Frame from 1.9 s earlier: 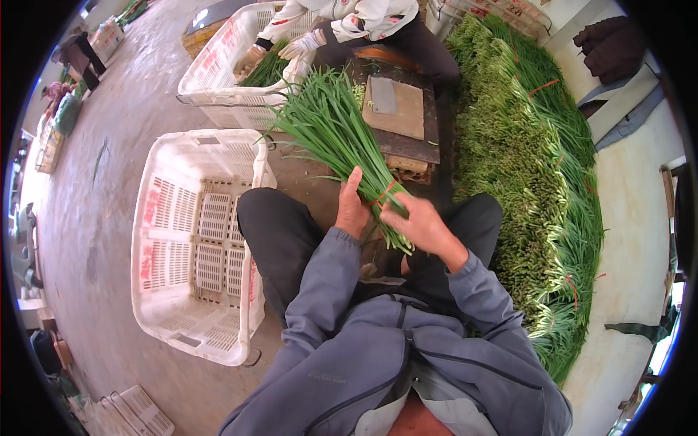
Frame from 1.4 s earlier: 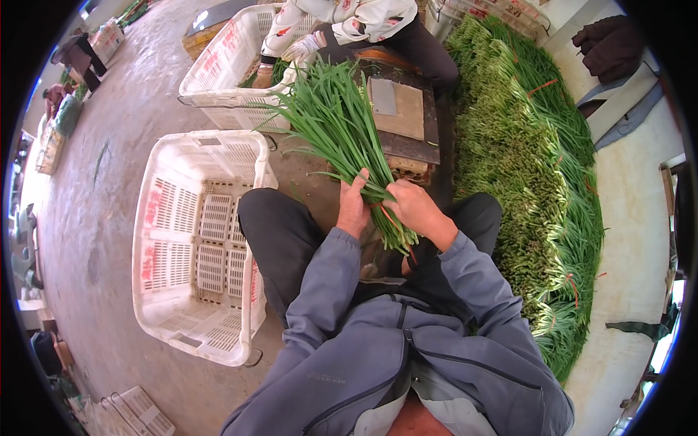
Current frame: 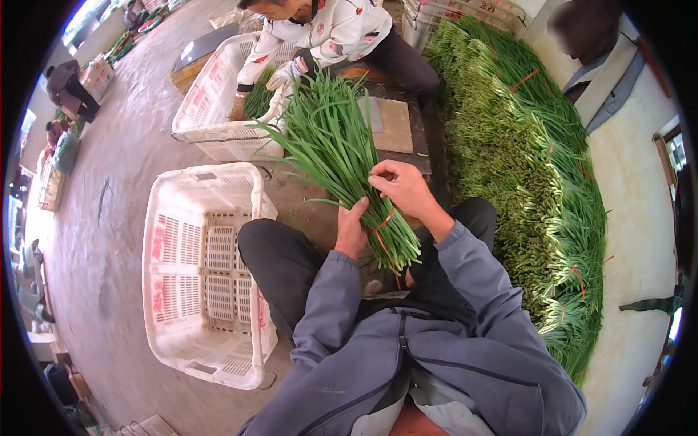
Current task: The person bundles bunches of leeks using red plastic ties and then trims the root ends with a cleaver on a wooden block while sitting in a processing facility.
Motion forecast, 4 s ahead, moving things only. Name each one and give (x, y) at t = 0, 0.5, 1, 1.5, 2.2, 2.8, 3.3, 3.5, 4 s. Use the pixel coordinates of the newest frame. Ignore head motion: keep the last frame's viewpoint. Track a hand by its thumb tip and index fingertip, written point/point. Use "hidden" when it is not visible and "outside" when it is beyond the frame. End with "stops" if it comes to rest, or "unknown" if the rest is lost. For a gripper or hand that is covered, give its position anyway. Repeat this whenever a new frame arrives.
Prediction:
leek bundle with red tie: (349, 169) (344, 177) (344, 172) (338, 178) (343, 171) (342, 174) (340, 172) (343, 170) (334, 177)
left hand: (365, 198)/(362, 182) (346, 193)/(362, 185) (353, 196)/(361, 189) (346, 195)/(360, 186) (355, 197)/(359, 187) (355, 197)/(357, 188) (354, 196)/(358, 186) (355, 195)/(358, 185) (345, 193)/(353, 183)
right hand: (374, 179)/(375, 179) (377, 247)/(369, 245) (363, 189)/(363, 181) (385, 278)/(375, 276) (362, 188)/(361, 176) (375, 212)/(375, 206) (367, 209)/(366, 185) (369, 207)/(368, 191) (385, 278)/(380, 271)

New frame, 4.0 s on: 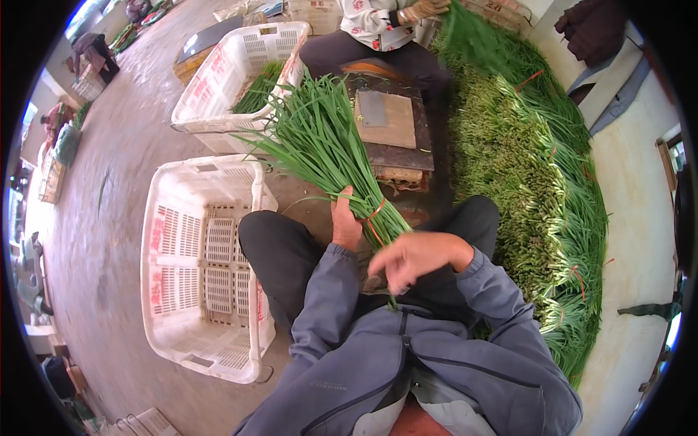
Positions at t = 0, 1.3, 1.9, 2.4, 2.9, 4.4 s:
leek bundle with red tie: (338, 169) (352, 178) (357, 169) (382, 165) (360, 165) (342, 167)
left hand: (349, 186)/(356, 176) (344, 186)/(338, 174) (342, 193)/(337, 183) (358, 182)/(351, 172) (349, 185)/(340, 171) (340, 192)/(335, 180)
right hand: (387, 272)/(382, 266) (363, 206)/(372, 179) (382, 177)/(380, 166) (400, 178)/(407, 167) (382, 183)/(382, 168) (371, 244)/(369, 246)

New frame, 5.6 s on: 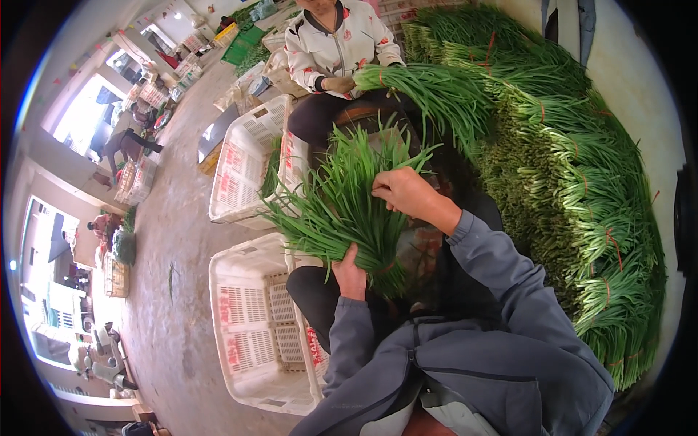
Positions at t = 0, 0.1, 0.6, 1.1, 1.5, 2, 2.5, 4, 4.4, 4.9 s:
leek bundle with red tie: (354, 218) (353, 218) (348, 220) (339, 224) (378, 248) (376, 227) (375, 230) (323, 220) (324, 187) (343, 187)
steel cleaver: hidden hidden hidden (378, 158) (378, 158) (378, 158) (378, 158) (382, 162) (389, 171) (411, 155)
left hand: (352, 245)/(342, 235) (352, 246)/(341, 235) (332, 242)/(330, 233) (305, 237)/(315, 228) (354, 267)/(342, 231) (382, 223)/(368, 204) (346, 216)/(361, 207) (331, 230)/(315, 219) (335, 192)/(322, 176) (370, 186)/(357, 161)
right hand: (374, 193)/(375, 190) (376, 192)/(377, 190) (412, 230)/(393, 222) (367, 237)/(364, 236) (367, 230)/(363, 254) (387, 215)/(378, 189) (372, 224)/(366, 196) (359, 144)/(359, 144) (408, 148)/(405, 146) (442, 183)/(446, 173)

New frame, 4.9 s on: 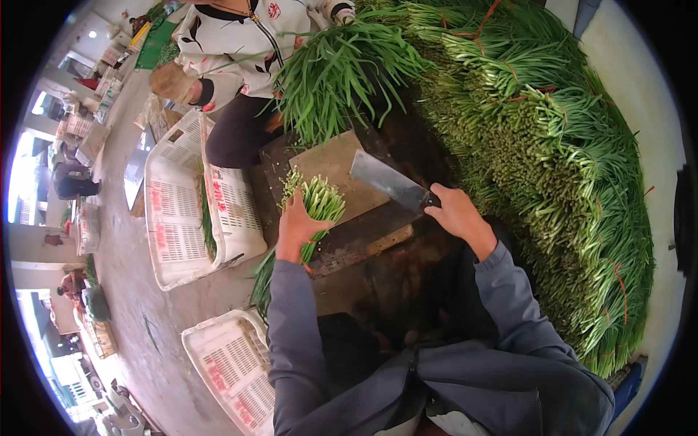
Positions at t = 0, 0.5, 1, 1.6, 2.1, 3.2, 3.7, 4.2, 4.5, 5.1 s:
leek bundle with red tie: (300, 229) (289, 239) (290, 241) (289, 244) (287, 239) (298, 231) (296, 241) (319, 294) (346, 330) (352, 338)
steel cleaver: (387, 181) (367, 197) (359, 201) (345, 197) (351, 167) (319, 177) (349, 176) stops
left hand: (334, 222)/(310, 187) (342, 214)/(317, 197) (339, 213)/(318, 199) (336, 212)/(323, 202) (341, 214)/(318, 190) (316, 217)/(314, 197) (306, 221)/(298, 196) (325, 275)/(301, 239) (347, 296)/(321, 261) (350, 310)/(321, 273)
right hand: (430, 211)/(435, 196) (393, 222)/(398, 215) (381, 223)/(380, 217) (362, 209)/(363, 208) (364, 194)/(364, 190) (342, 194)/(343, 190) (320, 203)/(323, 187) (346, 252)/(348, 244) (351, 297)/(349, 286) (345, 315)/(350, 300)

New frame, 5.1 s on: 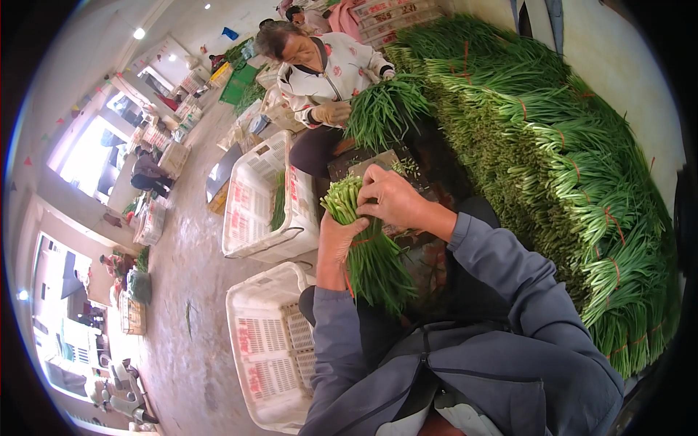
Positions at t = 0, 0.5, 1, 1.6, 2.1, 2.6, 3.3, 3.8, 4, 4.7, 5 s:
leek bundle with red tie: (366, 242) (369, 241) (366, 243) (377, 247) (377, 253) (369, 250) (364, 249) (366, 247) (374, 242) (353, 222) (285, 223)
left hand: (368, 220)/(353, 196) (360, 225)/(348, 204) (367, 222)/(345, 203) (371, 226)/(355, 204) (376, 225)/(360, 206) (375, 231)/(362, 211) (358, 235)/(345, 214) (354, 232)/(341, 209) (357, 228)/(345, 205) (363, 237)/(292, 206) (318, 255)/(264, 231)
right hand: (361, 208)/(365, 197) (381, 209)/(378, 208) (368, 214)/(369, 206) (362, 206)/(365, 198) (354, 226)/(338, 209) (348, 192)/(348, 192) (376, 222)/(371, 223) (354, 220)/(360, 213) (352, 215)/(359, 208) (362, 222)/(357, 182) (296, 248)/(280, 189)

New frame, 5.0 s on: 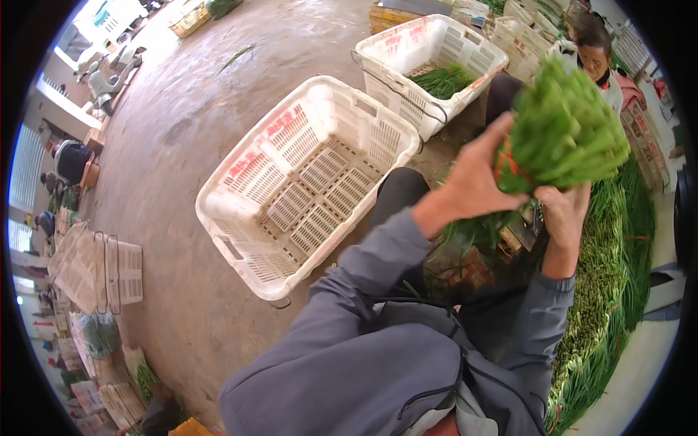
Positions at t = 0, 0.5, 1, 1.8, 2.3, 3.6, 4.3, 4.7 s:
leek bundle with red tie: (540, 153) (299, 139) hidden hidden hidden hidden hidden hidden
leek bundle with red tie: hidden hidden hidden (547, 414) (629, 315) (605, 198) (528, 176) (526, 131)
left hand: (525, 207)/(504, 118) (298, 159)/(293, 124) (368, 185)/(367, 177) (372, 125)/(365, 105) (379, 196)/(377, 179) (355, 274)/(356, 275) (545, 183)/(542, 155) (529, 145)/(533, 121)
right hand: (531, 184)/(562, 131) (512, 229)/(541, 185) (538, 324)/(544, 317) (546, 409)/(565, 398) (626, 314)/(649, 303) (597, 191)/(619, 195) (521, 206)/(551, 187) (525, 217)/(532, 213)

